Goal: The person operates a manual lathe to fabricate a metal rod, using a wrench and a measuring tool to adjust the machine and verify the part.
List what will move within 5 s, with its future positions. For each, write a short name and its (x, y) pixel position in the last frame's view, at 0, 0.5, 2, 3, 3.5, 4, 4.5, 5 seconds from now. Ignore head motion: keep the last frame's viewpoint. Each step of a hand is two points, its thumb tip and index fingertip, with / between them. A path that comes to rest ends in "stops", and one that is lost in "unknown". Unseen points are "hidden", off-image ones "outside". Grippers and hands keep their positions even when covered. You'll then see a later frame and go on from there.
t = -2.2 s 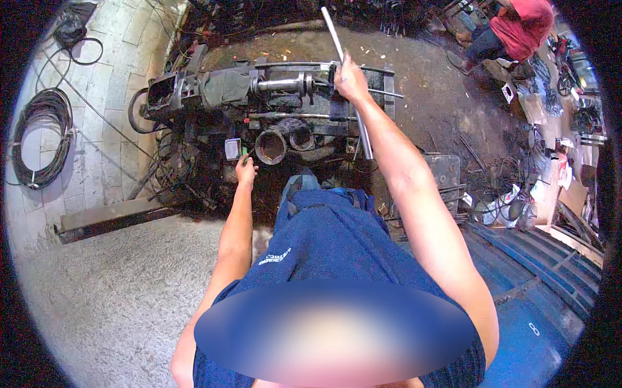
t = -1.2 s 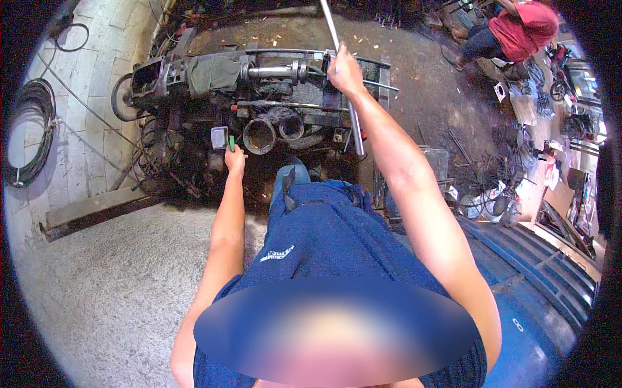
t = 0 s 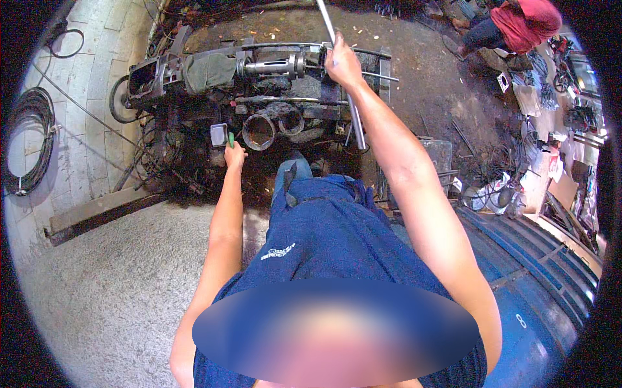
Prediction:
long silver vise handle bar: (343, 64) hidden (335, 44) stops
thin dark metal rod tool: hidden hidden hidden (287, 123) (151, 96) (148, 96) (150, 95) (160, 79)
black pulley wheel: (121, 99) (121, 99) (121, 99) (121, 99) (121, 94) (135, 92) (138, 92) (126, 94)
left hand: (235, 141)/(235, 142) (235, 142)/(235, 142) (253, 165)/(234, 155) (195, 144)/(193, 142) (118, 89)/(109, 94) (131, 88)/(129, 92) (134, 81)/(131, 81) (126, 86)/(117, 82)

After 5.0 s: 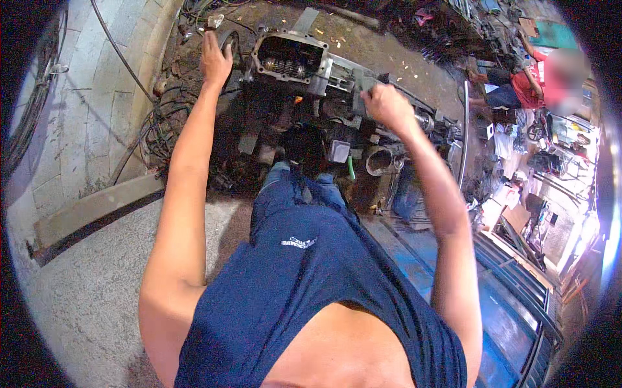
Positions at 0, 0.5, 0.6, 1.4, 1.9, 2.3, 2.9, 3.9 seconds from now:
thin dark metal rod tool: (358, 89) (345, 69) (344, 69) (347, 70) (346, 71) (344, 71) (345, 66) (392, 138)
left hand: (230, 43)/(214, 30) (227, 41)/(217, 47) (228, 42)/(217, 47) (222, 66)/(214, 72) (234, 39)/(224, 47) (224, 58)/(212, 58) (228, 42)/(219, 41) (343, 113)/(341, 86)
right hand: (365, 95)/(376, 100) (362, 70)/(368, 64) (360, 69)/(369, 64) (370, 72)/(373, 71) (361, 74)/(376, 77) (365, 70)/(374, 72) (361, 69)/(374, 70) (402, 168)/(400, 175)

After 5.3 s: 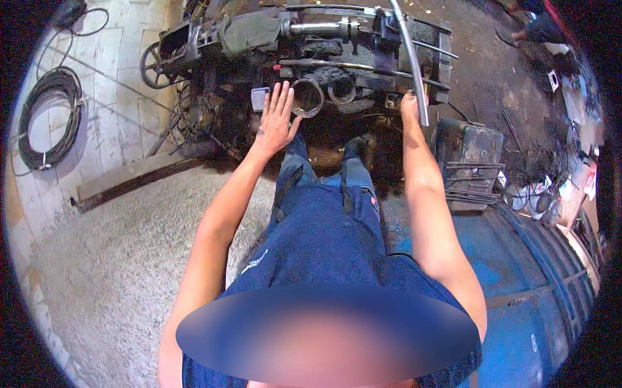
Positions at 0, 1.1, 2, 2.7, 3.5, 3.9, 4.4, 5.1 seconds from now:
long silver vise handle bar: (410, 48) (415, 44) (402, 30) (401, 29) (408, 29) (413, 30) (408, 31) (406, 32)
left hand: (299, 116)/(292, 88) (274, 98)/(277, 102) (267, 104)/(274, 102) (263, 102)/(273, 102) (271, 100)/(278, 101) (281, 102)/(283, 105) (288, 105)/(287, 106) (276, 99)/(278, 100)
right hand: (412, 90)/(416, 90) (387, 11)/(405, 9) (388, 15)/(401, 11) (388, 16)/(401, 13) (393, 17)/(408, 18) (395, 16)/(412, 19) (392, 16)/(409, 19) (393, 19)/(407, 18)

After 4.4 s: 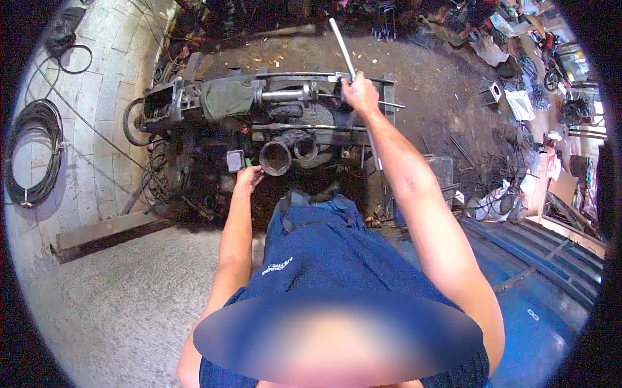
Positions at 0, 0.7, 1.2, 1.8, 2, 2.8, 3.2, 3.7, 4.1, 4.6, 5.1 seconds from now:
left hand: (259, 165)/(259, 166) (248, 160)/(250, 161) (251, 163)/(248, 160) (250, 164)/(249, 161) (250, 164)/(250, 161) (251, 167)/(248, 163) stops

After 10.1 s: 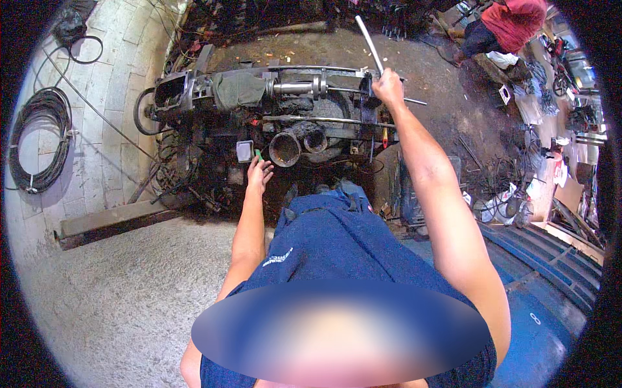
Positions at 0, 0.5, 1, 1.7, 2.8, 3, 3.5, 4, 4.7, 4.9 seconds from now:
left hand: (262, 161)/(258, 156) (246, 106)/(237, 98) (262, 82)/(260, 79) (255, 72)/(254, 67) (265, 156)/(259, 154) stops
right hand: (376, 80)/(384, 77) (407, 81)/(400, 79) (396, 79)/(384, 74) (384, 80)/(374, 75) (373, 79)/(380, 65) (373, 82)/(383, 66) (373, 78)/(384, 69) (373, 77)/(382, 74) stops

